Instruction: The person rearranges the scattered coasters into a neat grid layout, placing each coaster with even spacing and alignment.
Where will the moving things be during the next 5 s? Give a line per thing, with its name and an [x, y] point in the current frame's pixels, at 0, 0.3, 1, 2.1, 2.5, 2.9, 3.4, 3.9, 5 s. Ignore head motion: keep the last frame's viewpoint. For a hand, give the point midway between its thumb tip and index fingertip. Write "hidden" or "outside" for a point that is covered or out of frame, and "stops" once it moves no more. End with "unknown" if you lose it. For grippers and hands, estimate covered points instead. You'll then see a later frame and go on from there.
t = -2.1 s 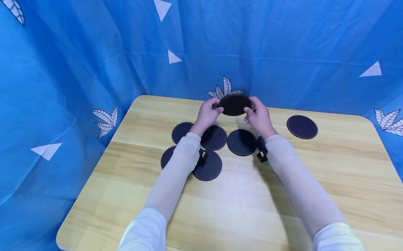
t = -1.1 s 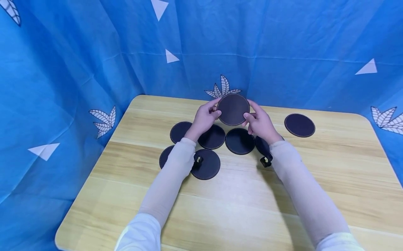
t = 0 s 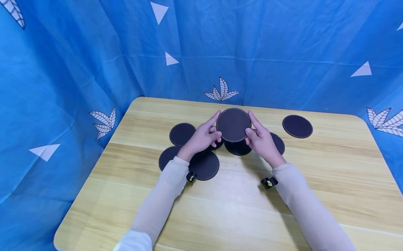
round dark leather coaster: [234, 125] [234, 131] [234, 139] [237, 162] [236, 170] stops
left hand: [219, 121] [219, 127] [220, 136] [222, 158] [222, 165] [222, 166] [224, 165] [224, 165] [236, 159]
right hand: [245, 119] [245, 125] [245, 134] [248, 159] [247, 166] [247, 167] [246, 167] [246, 167] [250, 163]

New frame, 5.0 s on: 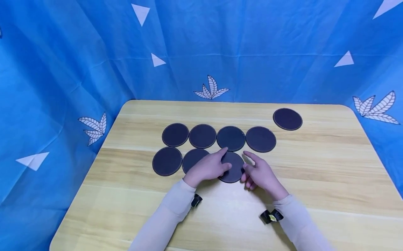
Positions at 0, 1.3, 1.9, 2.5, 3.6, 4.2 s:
round dark leather coaster: [288, 119] [288, 119] [287, 117] [286, 113] [280, 108] [277, 110]
left hand: [228, 155] [276, 112] [272, 107] [269, 106] [267, 102] [264, 104]
right hand: [242, 158] [298, 122] [298, 118] [295, 112] [289, 108] [288, 107]

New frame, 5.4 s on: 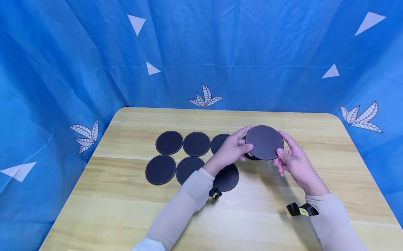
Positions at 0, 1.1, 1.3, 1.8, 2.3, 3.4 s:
round dark leather coaster: [264, 142] [262, 168] [263, 171] [263, 177] [263, 180] [255, 176]
left hand: [251, 136] [249, 161] [250, 165] [251, 172] [252, 177] [256, 186]
right hand: [276, 139] [272, 165] [272, 169] [273, 175] [272, 176] [266, 176]

